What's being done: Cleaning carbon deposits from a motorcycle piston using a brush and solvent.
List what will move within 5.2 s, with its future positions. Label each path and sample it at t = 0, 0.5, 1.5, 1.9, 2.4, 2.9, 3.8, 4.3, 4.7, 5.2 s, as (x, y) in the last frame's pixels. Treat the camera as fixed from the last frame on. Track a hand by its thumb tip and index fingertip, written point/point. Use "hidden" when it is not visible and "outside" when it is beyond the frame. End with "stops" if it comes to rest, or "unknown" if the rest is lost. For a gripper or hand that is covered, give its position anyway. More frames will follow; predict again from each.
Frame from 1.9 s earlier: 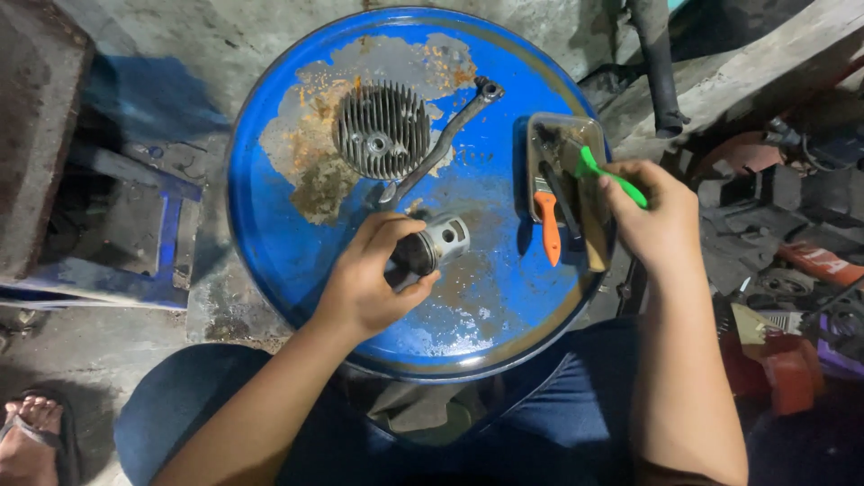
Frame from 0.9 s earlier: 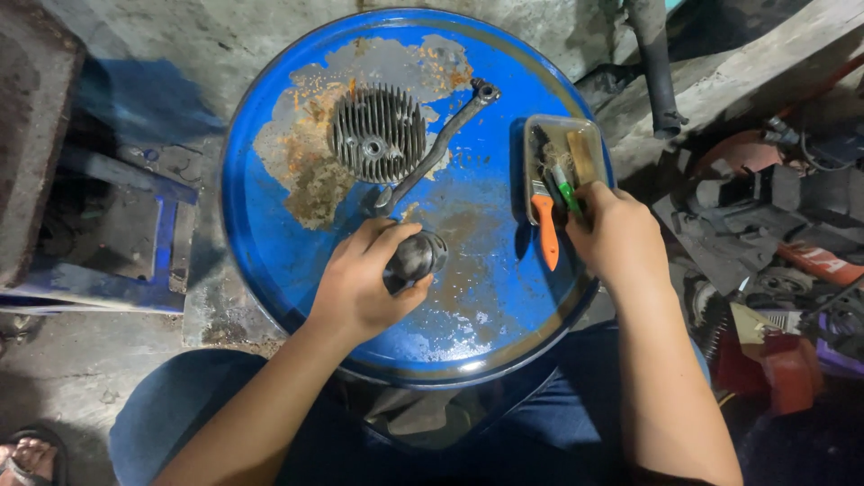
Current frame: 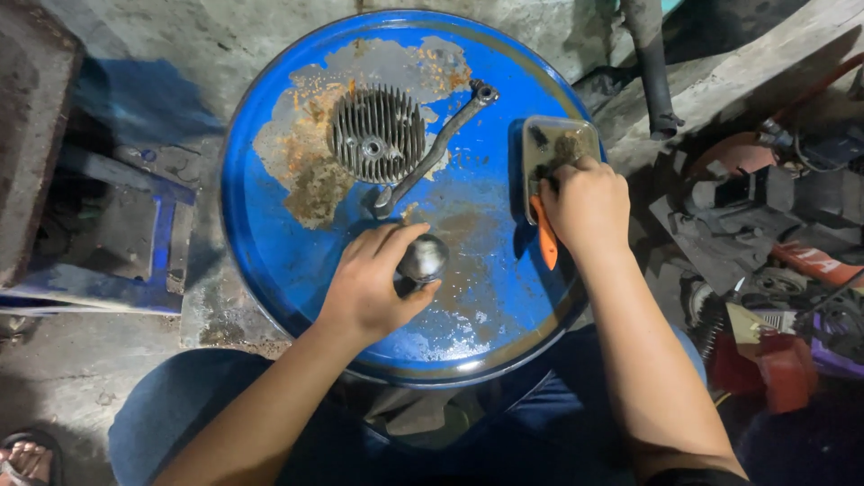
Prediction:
thin black scraper blade: (555, 183) (555, 174) (464, 263) (460, 265) (461, 273) (458, 280) (454, 279) (450, 286) (457, 266) (465, 259)
right hand: (544, 189)/(559, 183) (564, 201)/(570, 196) (475, 265)/(485, 257) (466, 263)/(476, 258) (465, 268)/(476, 266) (460, 273)/(471, 269) (460, 275)/(466, 272) (457, 283)/(462, 276) (466, 265)/(472, 261) (474, 257)/(482, 252)

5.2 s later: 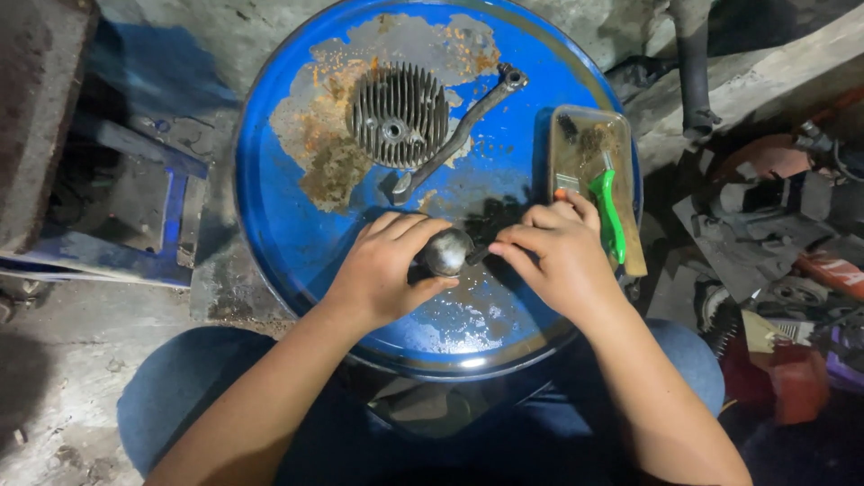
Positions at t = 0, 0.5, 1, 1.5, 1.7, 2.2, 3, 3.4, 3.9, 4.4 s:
thin black scraper blade: (483, 252) (480, 253) (478, 253) (469, 278) (479, 259) stops
right hand: (493, 251)/(501, 246) (492, 248)/(500, 246) (492, 250)/(498, 246) (476, 272)/(483, 269) (489, 258)/(493, 259) (491, 279)/(490, 267) (487, 281)/(485, 275) stops

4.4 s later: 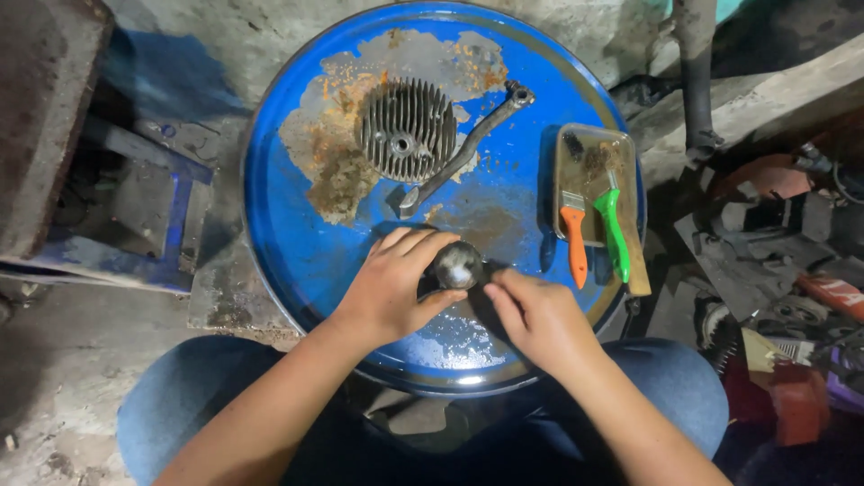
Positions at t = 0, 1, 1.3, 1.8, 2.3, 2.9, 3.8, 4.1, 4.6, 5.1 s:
thin black scraper blade: (483, 275) (484, 273) (480, 280) (476, 283) (479, 275) (467, 287) (465, 274) (480, 271) (472, 286) (479, 279)

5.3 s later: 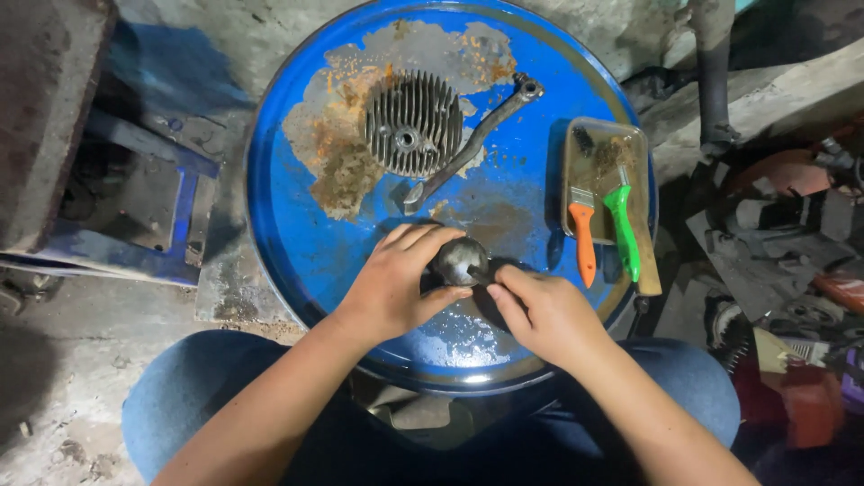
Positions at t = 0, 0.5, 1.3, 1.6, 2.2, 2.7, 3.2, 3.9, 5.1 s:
right hand: (497, 290)/(495, 290) (500, 282)/(505, 286) (500, 282)/(503, 278) (501, 286)/(504, 279) (498, 286)/(496, 285) (487, 296)/(488, 293) (506, 273)/(509, 271) (498, 277)/(497, 277) (493, 277)/(494, 276)

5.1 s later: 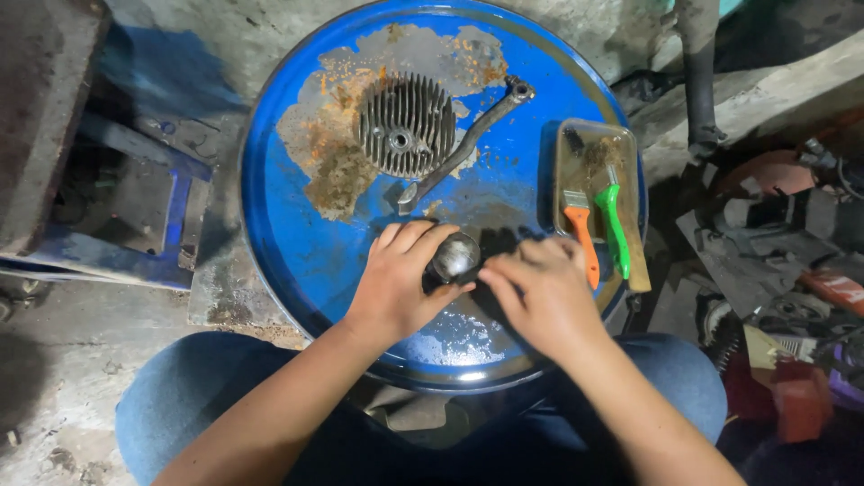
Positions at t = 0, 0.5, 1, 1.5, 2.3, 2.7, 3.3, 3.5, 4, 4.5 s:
thin black scraper blade: (474, 275) (474, 274) (483, 266) (477, 276) (474, 278) (484, 262) (481, 264) (472, 279) (483, 267) (489, 261)
right hand: (487, 275)/(488, 274) (487, 274)/(490, 275) (496, 269)/(497, 269) (491, 274)/(488, 272) (488, 278)/(485, 275) (497, 265)/(495, 262) (496, 266)/(497, 263) (489, 279)/(489, 279) (495, 271)/(495, 266) (505, 260)/(503, 259)

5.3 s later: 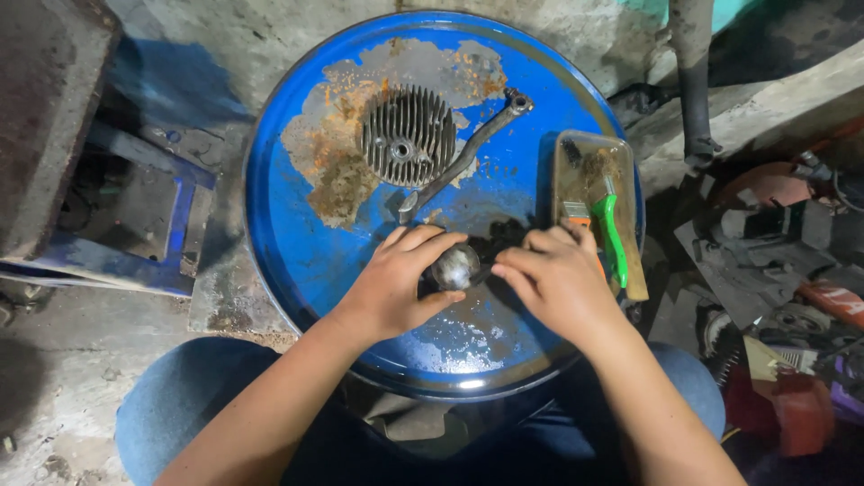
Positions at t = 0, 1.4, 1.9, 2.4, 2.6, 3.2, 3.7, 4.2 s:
right hand: (501, 272)/(500, 266) (493, 261)/(495, 261) (492, 263)/(498, 271) (488, 273)/(496, 280) (489, 268)/(496, 275) (486, 274)/(492, 283) (489, 273)/(496, 277) (490, 271)/(495, 273)

